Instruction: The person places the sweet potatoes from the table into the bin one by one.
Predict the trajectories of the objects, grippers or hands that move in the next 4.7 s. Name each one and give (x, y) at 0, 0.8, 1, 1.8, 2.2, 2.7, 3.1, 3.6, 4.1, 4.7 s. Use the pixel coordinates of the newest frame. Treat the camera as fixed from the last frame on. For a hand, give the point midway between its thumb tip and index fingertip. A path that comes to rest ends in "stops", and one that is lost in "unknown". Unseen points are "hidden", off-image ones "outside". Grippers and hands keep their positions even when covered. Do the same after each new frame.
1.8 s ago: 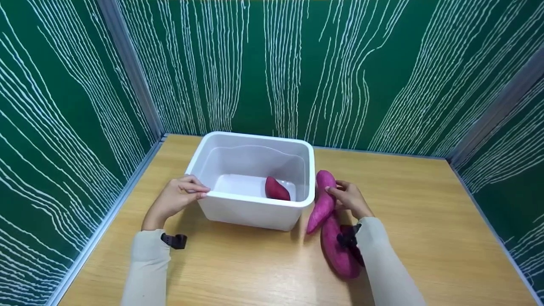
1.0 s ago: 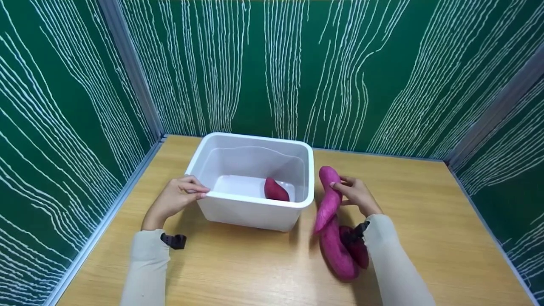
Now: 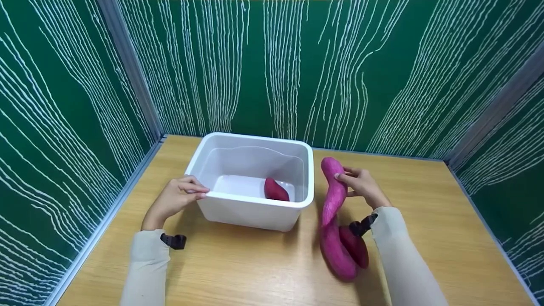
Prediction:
long curved purple sweet potato: (335, 190) (337, 187) (337, 185) (336, 179) (334, 174) (330, 169) (326, 167) (318, 164) (310, 161) (301, 159)
right hand: (349, 170) (349, 165) (349, 164) (347, 157) (345, 152) (340, 148) (335, 146) (327, 143) (319, 141) (314, 139)

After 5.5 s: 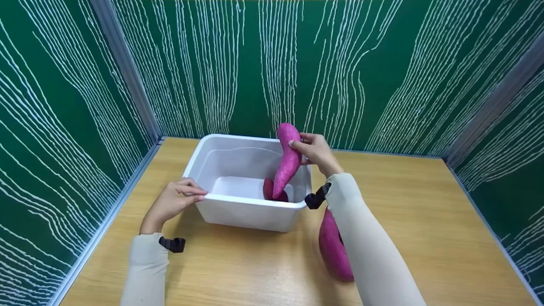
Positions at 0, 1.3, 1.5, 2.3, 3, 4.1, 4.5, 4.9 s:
long curved purple sweet potato: (291, 158) (291, 159) (291, 158) (260, 183) stops
right hand: (305, 137) (305, 137) (306, 137) (305, 142) (318, 142) (346, 187) (355, 201) (359, 214)

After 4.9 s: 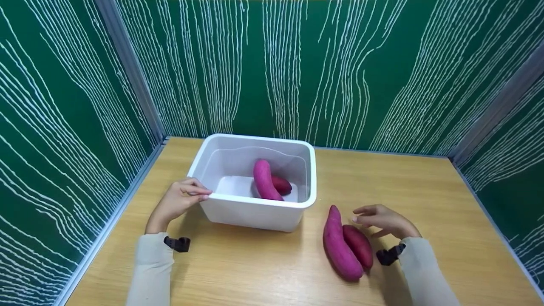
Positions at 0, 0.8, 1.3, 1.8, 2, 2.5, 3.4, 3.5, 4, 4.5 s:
small red sweet potato: (359, 246) (358, 247) (356, 246) (355, 247) (356, 247) (354, 247) (355, 240) (356, 237) (355, 226) (352, 214)
right hand: (364, 214) (362, 231) (360, 233) (361, 234) (361, 233) (360, 232) (364, 223) (364, 221) (366, 210) (364, 198)

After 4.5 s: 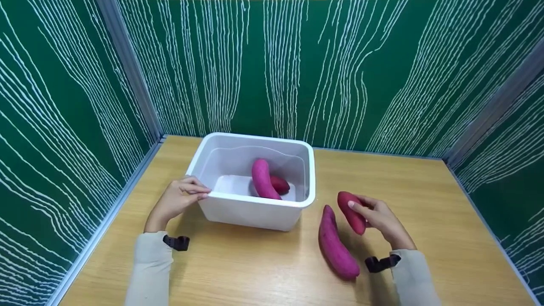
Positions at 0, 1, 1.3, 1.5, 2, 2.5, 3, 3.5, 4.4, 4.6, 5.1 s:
small red sweet potato: (352, 212) (339, 184) (334, 179) (331, 175) (321, 168) (311, 163) (304, 159) (298, 159) (289, 191) stops
right hand: (362, 198) (349, 170) (343, 166) (341, 162) (329, 154) (320, 148) (313, 145) (307, 146) (310, 146) (311, 147) (315, 149)

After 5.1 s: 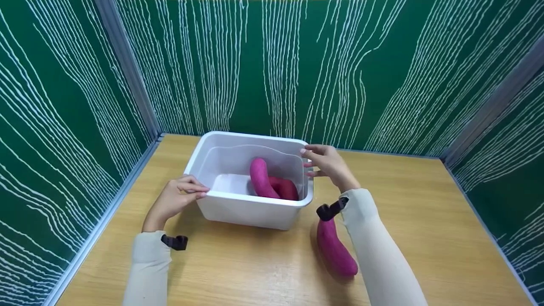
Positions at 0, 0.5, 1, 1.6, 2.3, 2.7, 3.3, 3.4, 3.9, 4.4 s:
right hand: (313, 148) (322, 154) (332, 166) (340, 192) (345, 216) (344, 229) (344, 235) stops

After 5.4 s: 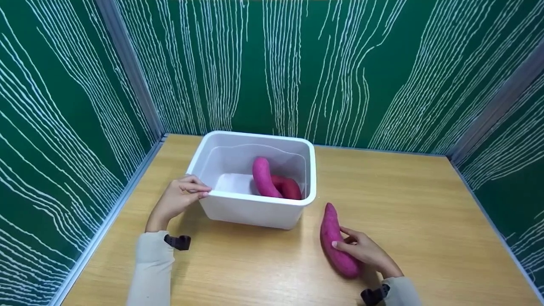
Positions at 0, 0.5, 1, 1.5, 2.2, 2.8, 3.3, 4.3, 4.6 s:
thick purple sweet potato: (335, 242) (336, 242) (338, 237) (340, 228) (342, 210) (343, 194) (338, 183) (318, 163) (312, 160)
right hand: (347, 233) (349, 232) (351, 228) (352, 219) (354, 201) (357, 185) (351, 174) (329, 154) (323, 152)

